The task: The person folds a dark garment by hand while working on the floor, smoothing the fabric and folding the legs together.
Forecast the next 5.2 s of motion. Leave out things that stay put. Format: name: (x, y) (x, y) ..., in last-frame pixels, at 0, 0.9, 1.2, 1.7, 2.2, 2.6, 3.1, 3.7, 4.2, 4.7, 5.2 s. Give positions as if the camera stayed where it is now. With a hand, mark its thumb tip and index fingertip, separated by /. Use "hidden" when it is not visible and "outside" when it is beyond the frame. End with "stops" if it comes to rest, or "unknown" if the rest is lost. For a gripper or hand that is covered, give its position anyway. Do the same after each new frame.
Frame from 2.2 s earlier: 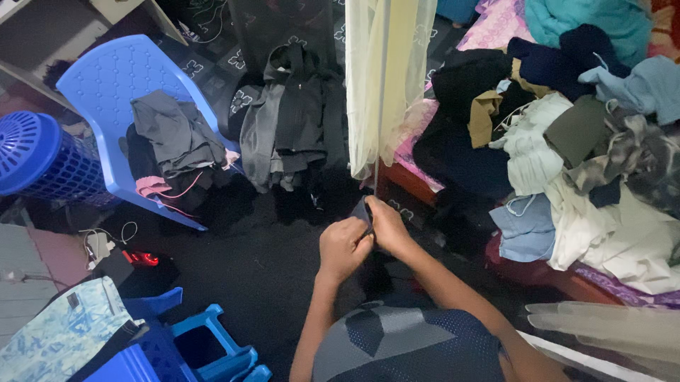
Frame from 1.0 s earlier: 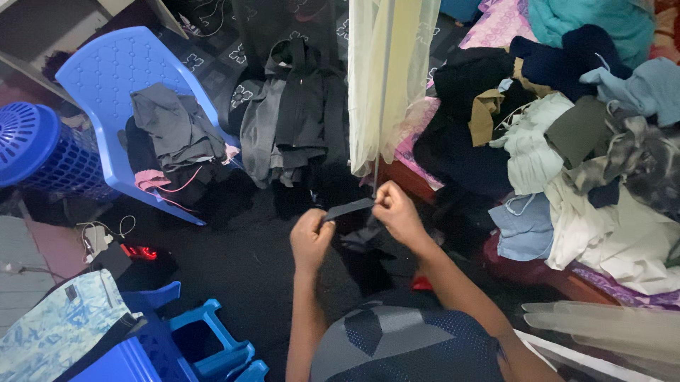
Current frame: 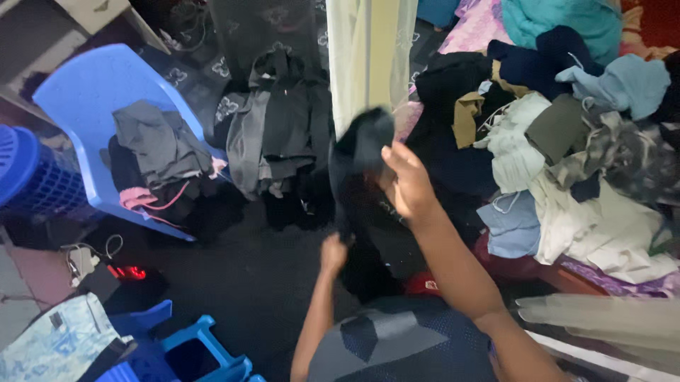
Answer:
dark trousers with blue waistband lining: (358, 180) (338, 196) (355, 206) (332, 206) (349, 195) (354, 192) (335, 221) (348, 215) (375, 207) (345, 245) (317, 232)
left hand: (350, 239)/(351, 238) (300, 186)/(301, 178) (344, 221)/(333, 206) (288, 193)/(277, 190) (328, 194)/(317, 196) (346, 199)/(335, 200) (265, 184)/(263, 189) (297, 191)/(283, 193) (335, 203)/(333, 209) (327, 198)/(330, 207) (280, 193)/(286, 201)
right hand: (383, 151)/(369, 145) (371, 177)/(364, 173) (369, 167)/(358, 169) (357, 181)/(345, 178) (360, 184)/(353, 172) (361, 180)/(353, 172) (367, 176)/(360, 168) (393, 154)/(380, 155) (429, 141)/(417, 143) (347, 206)/(353, 209) (353, 232)/(356, 225)

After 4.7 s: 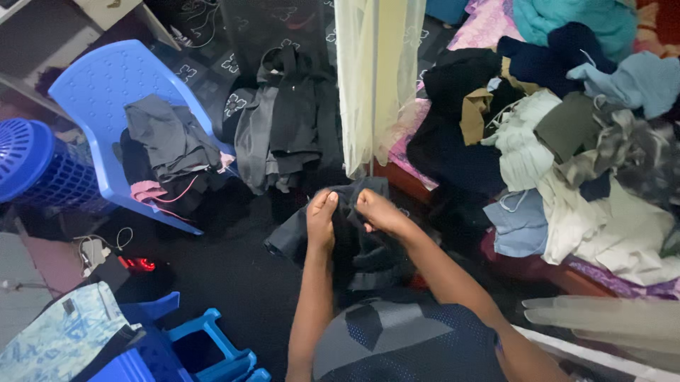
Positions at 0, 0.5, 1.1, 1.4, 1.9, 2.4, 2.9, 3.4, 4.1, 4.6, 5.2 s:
dark trousers with blue waistband lining: (351, 242) (323, 228) (329, 224) (336, 229) (341, 237) (364, 257) (330, 226) (330, 227) (338, 230) stops
left hand: (334, 195)/(337, 204) (287, 189)/(293, 197) (307, 188)/(312, 198) (307, 189)/(314, 195) (300, 211)/(298, 217) (348, 221)/(354, 225) (291, 206)/(292, 210) (287, 211)/(286, 217) (291, 215)/(291, 219) (300, 212)/(298, 218) (298, 212)/(298, 216)
right hand: (353, 204)/(359, 207) (359, 229)/(361, 222) (354, 221)/(351, 218) (345, 242)/(352, 240) (353, 221)/(356, 212) (360, 235)/(354, 224) (356, 235)/(354, 220) unknown

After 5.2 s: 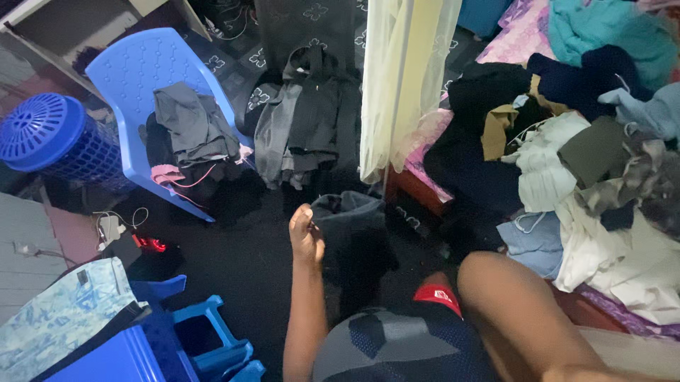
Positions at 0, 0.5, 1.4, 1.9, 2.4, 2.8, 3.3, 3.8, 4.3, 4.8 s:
dark trousers with blue waistband lining: (351, 231) (348, 247) (361, 214) (367, 234) (361, 223) (365, 223) (350, 227) (354, 244) (360, 236) (362, 244)
left hand: (309, 211)/(308, 216) (325, 211)/(324, 218) (314, 210)/(310, 214) (340, 192)/(339, 186) (344, 222)/(342, 220) (353, 220)/(352, 220) (320, 198)/(321, 196) (335, 207)/(331, 206) (331, 217)/(323, 216) (346, 234)/(355, 227)
right hand: (499, 323)/(498, 302) (350, 230)/(348, 233) (382, 190)/(381, 181) (363, 202)/(366, 193) (384, 182)/(388, 174) (362, 205)/(381, 200) (395, 228)/(390, 220) (355, 233)/(357, 234) (372, 204)/(366, 196) (380, 214)/(372, 209)

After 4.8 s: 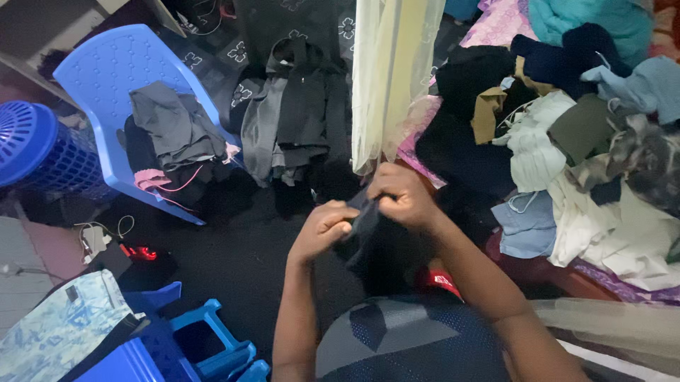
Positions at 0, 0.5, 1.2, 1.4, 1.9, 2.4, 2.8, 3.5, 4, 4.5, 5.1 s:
dark trousers with blue waistband lining: (367, 233) (347, 218) (347, 234) (357, 242) (377, 229) (389, 201) (375, 204) (371, 207) (360, 243) (355, 247) (366, 223)
left hand: (351, 224)/(358, 216) (309, 209)/(304, 202) (327, 220)/(327, 211) (325, 225)/(319, 220) (338, 214)/(330, 206) (381, 216)/(375, 202) (352, 224)/(346, 214) (344, 212)/(338, 206) (333, 185)/(330, 194) (325, 185)/(314, 186) (339, 210)/(329, 211)
right hand: (383, 201)/(375, 197) (384, 213)/(377, 212) (354, 214)/(355, 208) (364, 192)/(372, 187) (374, 181)/(378, 186) (392, 161)/(392, 171) (399, 157)/(396, 162) (386, 161)/(381, 170) (340, 210)/(343, 194) (332, 221)/(337, 205) (361, 166)/(361, 175)

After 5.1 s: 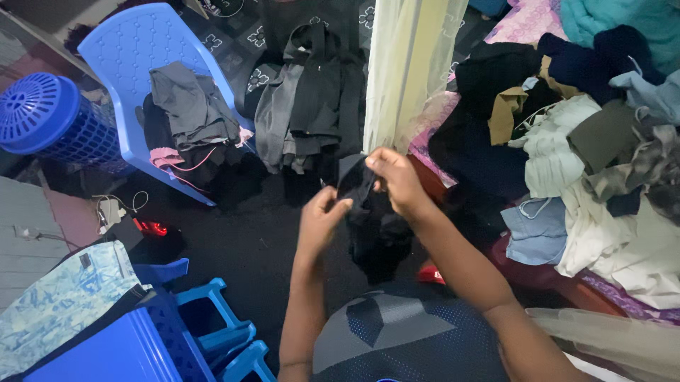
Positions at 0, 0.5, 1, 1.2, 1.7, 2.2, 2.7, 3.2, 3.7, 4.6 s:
dark trousers with blue waistband lining: (372, 218) (362, 218) (354, 173) (359, 153) (317, 129) (360, 194) (352, 209) (334, 193) (341, 200) (332, 207)
left hand: (346, 202)/(336, 202) (294, 187)/(288, 185) (375, 226)/(362, 195) (368, 204)/(360, 200) (292, 108)/(285, 93) (339, 221)/(323, 200) (312, 188)/(317, 184) (313, 187)/(301, 169) (338, 208)/(329, 186) (254, 234)/(257, 225)
right hand: (371, 159)/(371, 168) (369, 176)/(370, 189) (381, 134)/(379, 140) (400, 123)/(388, 116) (361, 200)/(363, 188) (364, 128)/(356, 132) (358, 171)/(366, 132) (372, 168)/(365, 151) (353, 170)/(342, 154) (421, 124)/(410, 113)

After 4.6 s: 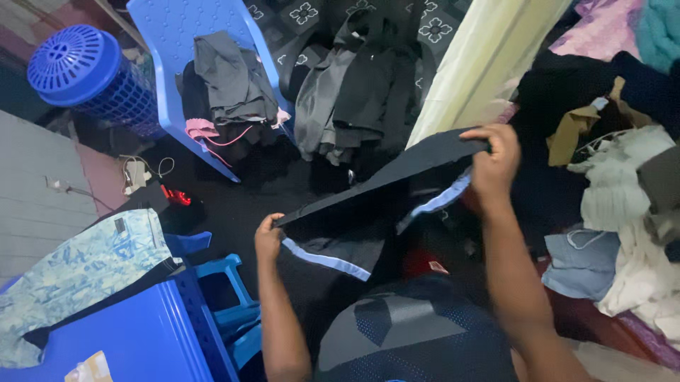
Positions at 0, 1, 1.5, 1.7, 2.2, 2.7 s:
dark trousers with blue waistband lining: (367, 218) (275, 84) (214, 50) (244, 12) (173, 57) (188, 60)
left hand: (280, 229)/(284, 219) (276, 87)/(259, 76) (249, 85)/(225, 81) (228, 98)/(235, 91) (136, 40)/(135, 35) (167, 19)/(153, 17)
right hand: (481, 150)/(471, 136) (279, 111)/(281, 89) (248, 33)/(240, 28) outside (288, 58)/(288, 68) (302, 66)/(302, 68)

